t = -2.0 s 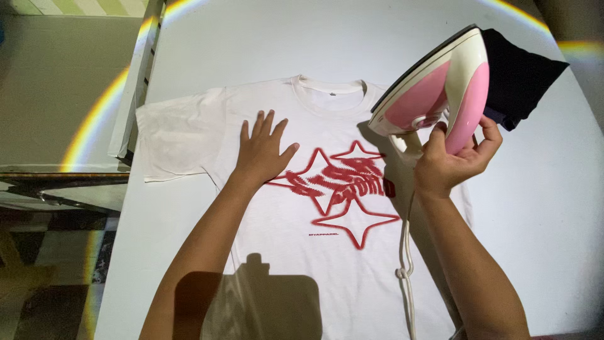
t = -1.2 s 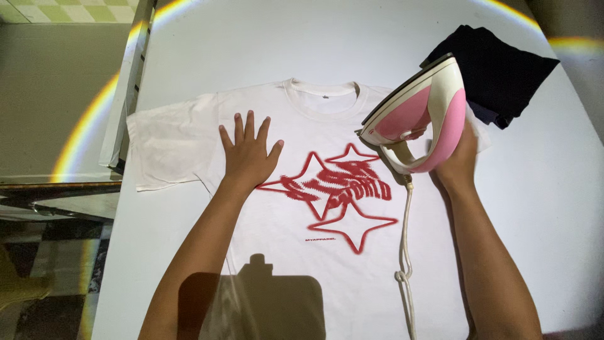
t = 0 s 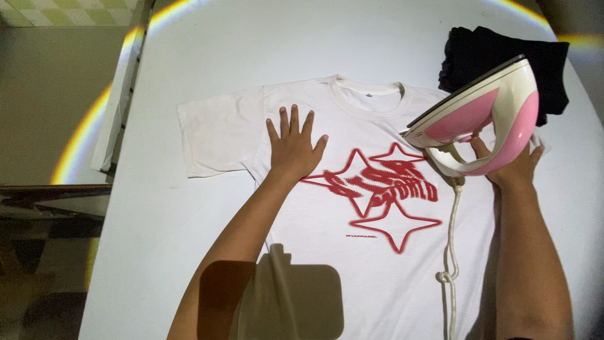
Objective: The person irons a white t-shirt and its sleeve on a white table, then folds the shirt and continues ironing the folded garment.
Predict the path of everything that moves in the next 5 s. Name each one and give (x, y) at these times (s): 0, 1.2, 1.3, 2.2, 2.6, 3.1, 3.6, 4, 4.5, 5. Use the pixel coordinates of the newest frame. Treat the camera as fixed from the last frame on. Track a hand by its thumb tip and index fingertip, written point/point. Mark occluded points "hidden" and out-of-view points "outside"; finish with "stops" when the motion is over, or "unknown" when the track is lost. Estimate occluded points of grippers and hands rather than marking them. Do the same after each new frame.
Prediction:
pink and white iron: (477, 123) (354, 164) (344, 154) (331, 125) (338, 145) (334, 123) (311, 125) (308, 148) (302, 150) (293, 143)
left hand: (325, 138)/(310, 113) (273, 131)/(271, 115) (275, 132)/(272, 115) (279, 135)/(275, 116) (276, 133)/(266, 112) (275, 134)/(250, 108) (263, 129)/(248, 107) (254, 125)/(235, 106) (254, 124)/(234, 104) (244, 123)/(229, 106)
right hand: (468, 141)/(497, 120) (351, 115)/(350, 99) (342, 109)/(341, 98) (327, 73)/(333, 68) (331, 94)/(341, 86) (328, 76)/(338, 68) (307, 77)/(309, 70) (300, 108)/(303, 97) (295, 114)/(294, 103) (305, 104)/(289, 99)

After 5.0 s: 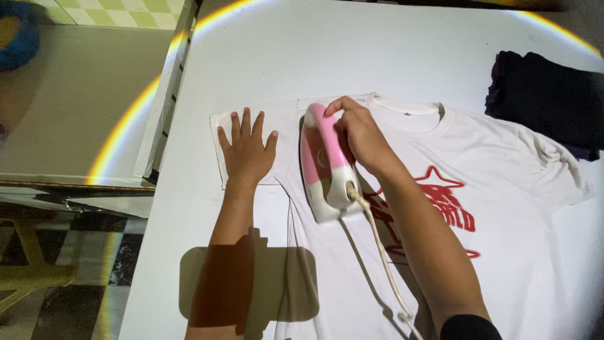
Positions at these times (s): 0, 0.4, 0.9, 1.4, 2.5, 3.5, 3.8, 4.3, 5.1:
pink and white iron: (327, 161) (312, 143) (313, 144) (328, 151) (337, 180) (326, 151) (332, 184) (337, 181) (347, 217)
left hand: (274, 134)/(260, 115) (274, 134)/(259, 113) (273, 133)/(258, 112) (282, 133)/(256, 113) (281, 137)/(272, 119) (292, 138)/(282, 118) (295, 137)/(285, 118) (303, 144)/(297, 121) (306, 141)/(298, 119)
right hand: (342, 121)/(326, 114) (317, 105)/(317, 103) (321, 104)/(320, 100) (328, 116)/(325, 99) (335, 165)/(344, 150) (319, 128)/(325, 102) (328, 172)/(335, 151) (331, 162)/(335, 123) (341, 181)/(353, 176)

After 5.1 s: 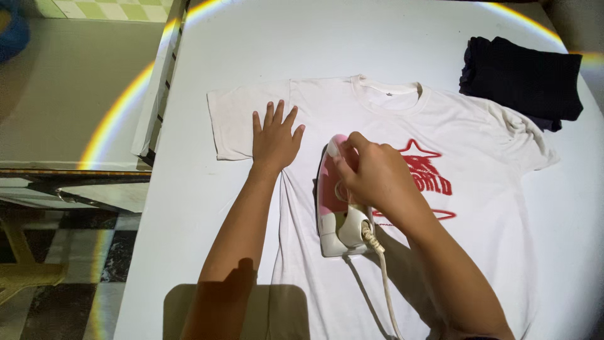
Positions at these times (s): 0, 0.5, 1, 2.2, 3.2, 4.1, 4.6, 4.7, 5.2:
pink and white iron: (343, 195) (340, 196) (341, 167) (333, 154) (329, 144) (332, 189) (331, 205) (332, 207) (346, 216)
white t-shirt with red star print: (396, 210) (396, 210) (396, 210) (387, 170) (382, 180) stops
left hand: (302, 128)/(293, 107) (301, 126)/(293, 107) (299, 118)/(296, 108) (292, 90)/(287, 73) (294, 126)/(293, 120) (299, 130)/(297, 116) (294, 131)/(291, 113) stops
right hand: (337, 158)/(348, 154) (334, 173)/(346, 147) (335, 137)/(342, 119) (364, 108)/(386, 86) (323, 118)/(326, 88) (333, 169)/(340, 139) (325, 184)/(329, 153) (326, 187)/(332, 158) (346, 200)/(352, 167)

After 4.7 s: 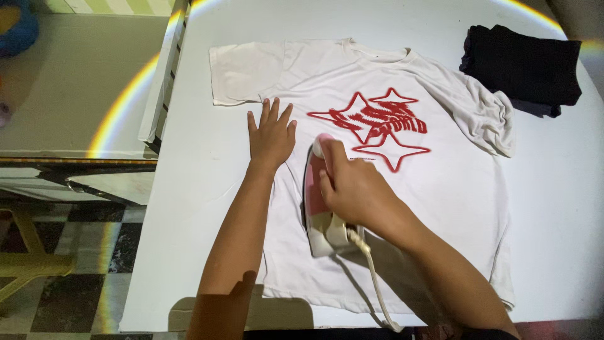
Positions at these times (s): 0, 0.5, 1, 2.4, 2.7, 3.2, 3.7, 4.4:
pink and white iron: (329, 195) (343, 204) (348, 215) (346, 230) (320, 221) (295, 216) (292, 215) (294, 239)
left hand: (294, 123)/(290, 106) (295, 124)/(290, 106) (293, 124)/(289, 106) (290, 120)/(283, 103) (273, 121)/(269, 106) (284, 128)/(271, 111) (284, 125)/(273, 108) (273, 117)/(271, 109)
right hand: (322, 174)/(328, 147) (342, 187)/(348, 155) (350, 198)/(356, 171) (345, 218)/(344, 175) (321, 204)/(317, 157) (281, 200)/(287, 158) (275, 200)/(285, 163) (290, 223)/(283, 183)

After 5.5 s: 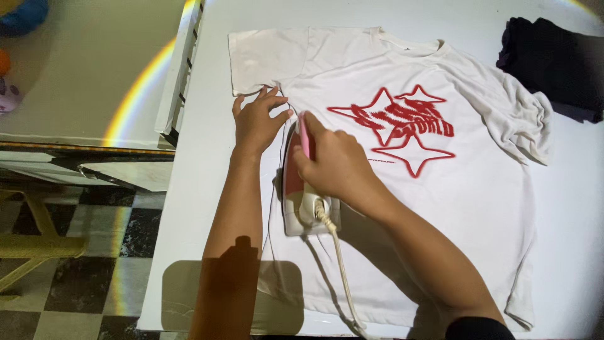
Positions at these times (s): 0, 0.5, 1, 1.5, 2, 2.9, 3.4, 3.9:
pink and white iron: (308, 176) (358, 202) (553, 104) (469, 110) (336, 125) (307, 122) (282, 126) (274, 141)
white t-shirt with red star print: (402, 176) (402, 176) (397, 178) (407, 231) (408, 222) stops
left hand: (293, 112)/(287, 104) (292, 108)/(288, 93) (404, 219)/(408, 181) (441, 297)/(446, 252) (255, 95)/(243, 84) (232, 103)/(229, 89) (228, 105)/(221, 94) (222, 102)/(219, 103)
right hand: (296, 149)/(303, 111) (372, 186)/(355, 138) (576, 106)/outside (491, 89)/(520, 39) (337, 103)/(338, 68) (300, 98)/(297, 70) (283, 108)/(262, 76) (282, 129)/(242, 107)

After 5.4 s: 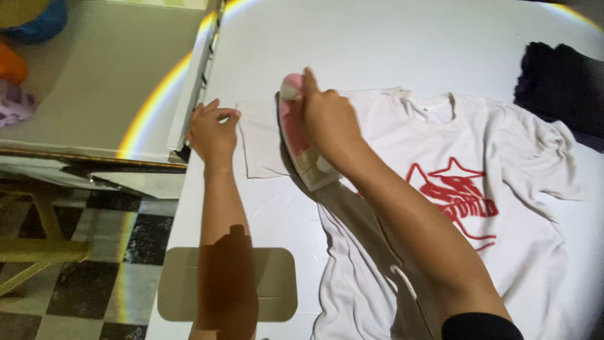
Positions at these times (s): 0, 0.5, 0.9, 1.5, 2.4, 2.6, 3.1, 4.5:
pink and white iron: (306, 132) (487, 123) outside outside outside stops
white t-shirt with red star print: (436, 246) (436, 250) (442, 256) (443, 259) (405, 244) (398, 234) (410, 183) (379, 132)
left hand: (237, 114)/(238, 115) (226, 109)/(226, 112) (219, 112)/(217, 103) (213, 114)/(215, 107) (287, 115)/(260, 89) (266, 112)/(239, 87) (202, 41)/(192, 34) (205, 194)/(216, 178)
right hand: (305, 105)/(309, 64) (512, 108)/(532, 82) outside outside (525, 156)/(539, 141) (492, 134)/(517, 116) (578, 70)/(582, 49) (520, 216)/(508, 198)

